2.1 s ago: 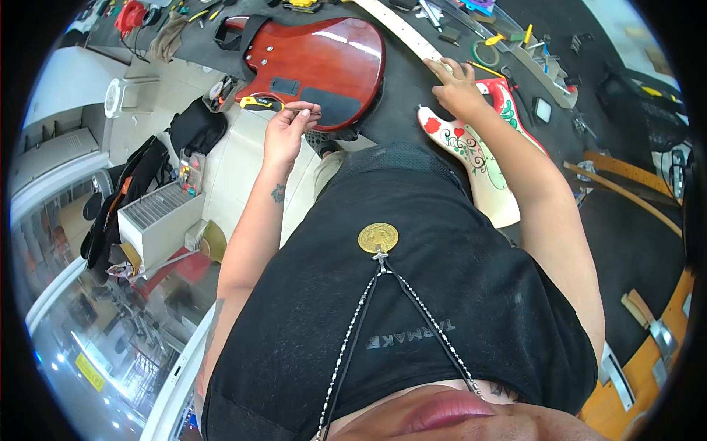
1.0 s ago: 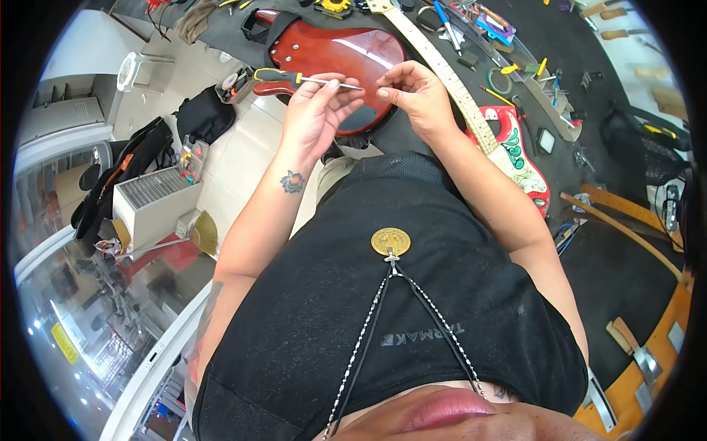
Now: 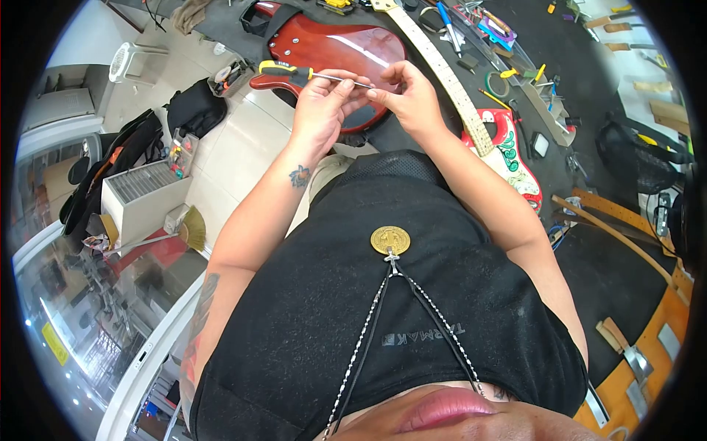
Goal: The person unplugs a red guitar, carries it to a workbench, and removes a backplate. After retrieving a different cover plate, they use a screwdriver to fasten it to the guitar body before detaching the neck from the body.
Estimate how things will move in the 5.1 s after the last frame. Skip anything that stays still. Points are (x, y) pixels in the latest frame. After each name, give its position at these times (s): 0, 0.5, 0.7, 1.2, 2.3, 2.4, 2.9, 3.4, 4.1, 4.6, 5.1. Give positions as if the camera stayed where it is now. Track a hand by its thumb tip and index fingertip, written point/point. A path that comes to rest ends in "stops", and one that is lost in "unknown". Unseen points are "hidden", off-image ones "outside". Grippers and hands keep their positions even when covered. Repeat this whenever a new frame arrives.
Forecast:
yellow and black screwdriver: (313, 74) (324, 82) (325, 81) (339, 87) hidden hidden hidden hidden (303, 105) (305, 89) (325, 77)
left hand: (348, 80)/(353, 74) (341, 95)/(345, 94) (342, 93)/(345, 91) (348, 93)/(350, 88) (348, 95)/(350, 91) (349, 94)/(351, 89) (351, 95)/(352, 88) (354, 94)/(353, 88) (331, 112)/(337, 110) (336, 94)/(337, 90) (358, 85)/(359, 83)
right hand: (369, 92)/(382, 77) (388, 72)/(391, 70) (375, 74)/(378, 69) (353, 82)/(342, 71) (344, 86)/(350, 77) (357, 86)/(358, 78) (347, 84)/(357, 76) (322, 91)/(336, 76) (433, 105)/(432, 104) (384, 103)/(385, 99) (382, 103)/(386, 97)

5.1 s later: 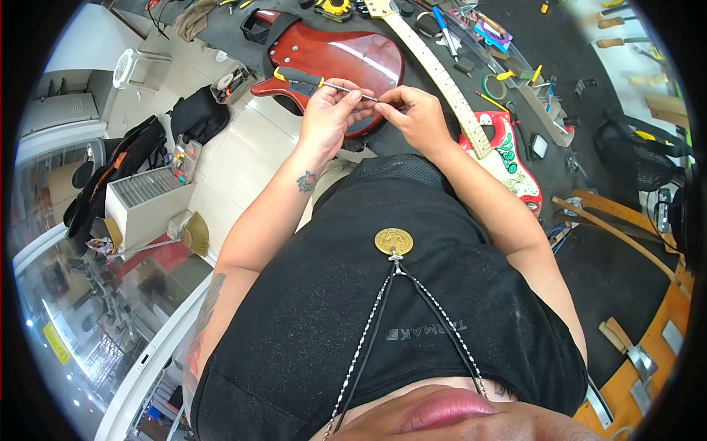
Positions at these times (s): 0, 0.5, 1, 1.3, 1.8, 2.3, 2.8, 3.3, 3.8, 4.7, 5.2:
yellow and black screwdriver: (323, 83) (337, 87) (356, 94) (364, 99) (370, 104) (369, 103) (367, 101) (366, 99) (346, 100) (315, 102) (277, 108)
left hand: (354, 90)/(355, 88) (358, 103)/(360, 101) (368, 111)/(370, 110) (370, 114)/(371, 110) (373, 113)/(374, 112) (372, 112)/(373, 109) (376, 113)/(379, 111) (374, 114)/(375, 112) (375, 112)/(374, 110) (341, 110)/(348, 107) (305, 107)/(313, 102)
right hand: (378, 107)/(382, 101) (381, 98)/(388, 96) (377, 91)/(378, 82) (364, 95)/(354, 84) (361, 110)/(368, 99) (383, 103)/(384, 90) (384, 107)/(387, 92) (353, 103)/(365, 91) (369, 105)/(385, 93) (444, 127)/(443, 127) (439, 118)/(437, 116)

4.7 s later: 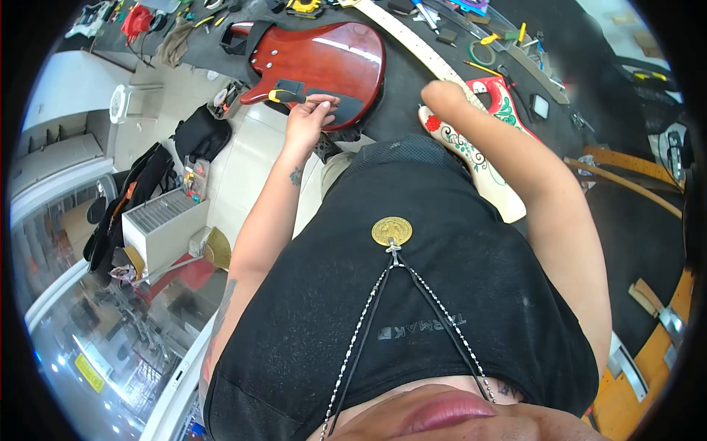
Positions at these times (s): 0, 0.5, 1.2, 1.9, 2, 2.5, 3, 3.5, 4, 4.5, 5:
yellow and black screwdriver: (300, 99) (264, 112) (274, 88) (270, 98) (266, 96) (299, 113) (320, 114) stops
left hand: (328, 102)/(335, 98) (291, 106)/(298, 100) (302, 78)/(310, 68) (302, 84)/(307, 74) (301, 82)/(305, 75) (324, 119)/(331, 119) (332, 120)/(333, 118) (332, 121)/(334, 119) stops
right hand: (437, 101)/(436, 101) (430, 93)/(428, 91) (350, 76)/(349, 65) (343, 81)/(340, 71) (338, 81)/(338, 70) (340, 78)/(343, 74) (323, 118)/(305, 114) (289, 113)/(303, 97) (307, 127)/(321, 110) (332, 111)/(335, 97) (345, 105)/(342, 95)

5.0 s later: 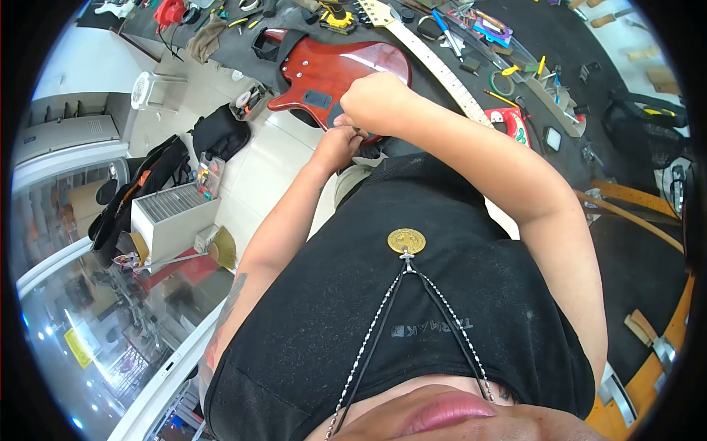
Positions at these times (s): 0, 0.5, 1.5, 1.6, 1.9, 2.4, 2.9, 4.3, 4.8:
red-brown guitar body with strap: (339, 80) (339, 80) (339, 80) (339, 80) (339, 80) (339, 80) (345, 73) (120, 136) (121, 156)
left hand: (359, 139)/(361, 138) (359, 138)/(361, 138) (304, 219)/(300, 219) (302, 200)/(299, 202) (321, 188)/(320, 181) (273, 245)/(273, 243) (247, 278)/(249, 277) (147, 178)/(148, 171) (114, 169)/(120, 165)
right hand: (373, 124)/(370, 114) (361, 132)/(372, 121) (549, 123)/(550, 124) (549, 125)/(554, 125) (519, 105)/(525, 98) (337, 130)/(344, 128) (275, 84)/(282, 76) (106, 167)/(106, 161) (107, 197)/(106, 193)

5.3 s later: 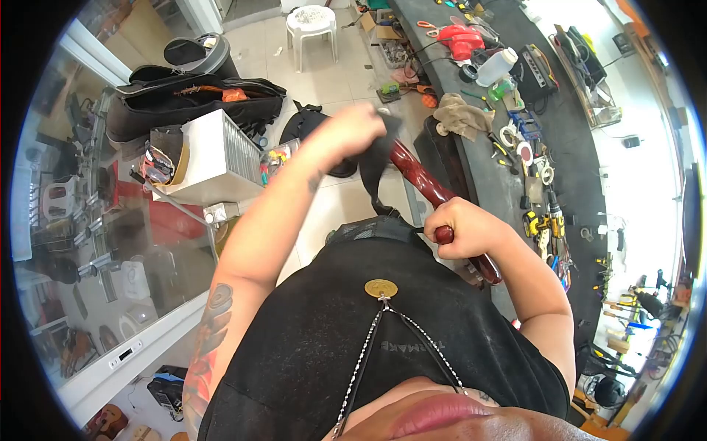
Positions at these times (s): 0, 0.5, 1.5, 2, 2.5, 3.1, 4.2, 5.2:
red-brown guitar body with strap: (431, 193) (423, 185) (420, 184) (458, 149) (450, 139) (277, 222) (430, 67) (464, 133)
left hand: (381, 128)/(371, 126) (314, 145)/(319, 107) (283, 139)/(286, 143) (436, 174)/(451, 116) (469, 192)/(458, 182) (284, 242)/(250, 232) (260, 69)/(281, 74) (223, 74)/(213, 74)
right hand: (445, 248)/(443, 239) (477, 257)/(470, 247) (502, 258)/(499, 246) (593, 215)/(590, 199) (633, 187)/(623, 178) (384, 133)/(375, 121) (451, 24)/(451, 35) (491, 67)/(494, 80)

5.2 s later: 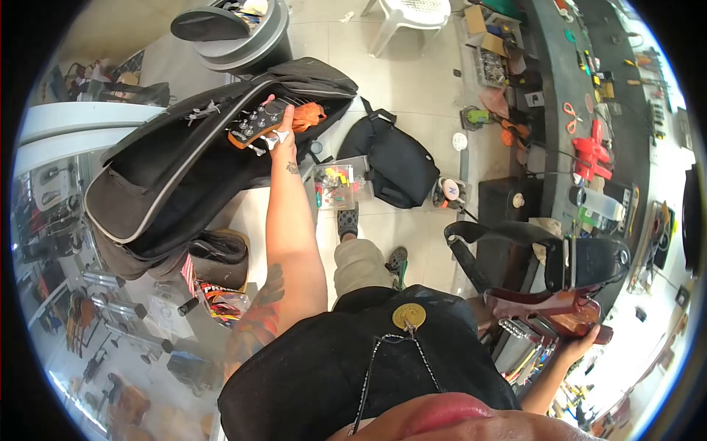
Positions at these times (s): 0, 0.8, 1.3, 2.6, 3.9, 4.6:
red-brown guitar body with strap: (547, 314) (532, 378) (521, 402) (524, 389) (550, 402) (530, 394)
wooden guitar neck: (282, 118) (543, 427) (578, 416) (580, 394) (586, 385) (596, 364)
right hand: (596, 328)/(591, 316) (545, 404)/(544, 395) (541, 413)/(544, 402) (545, 373)/(539, 366) (541, 413)/(554, 411) (529, 409)/(520, 414)

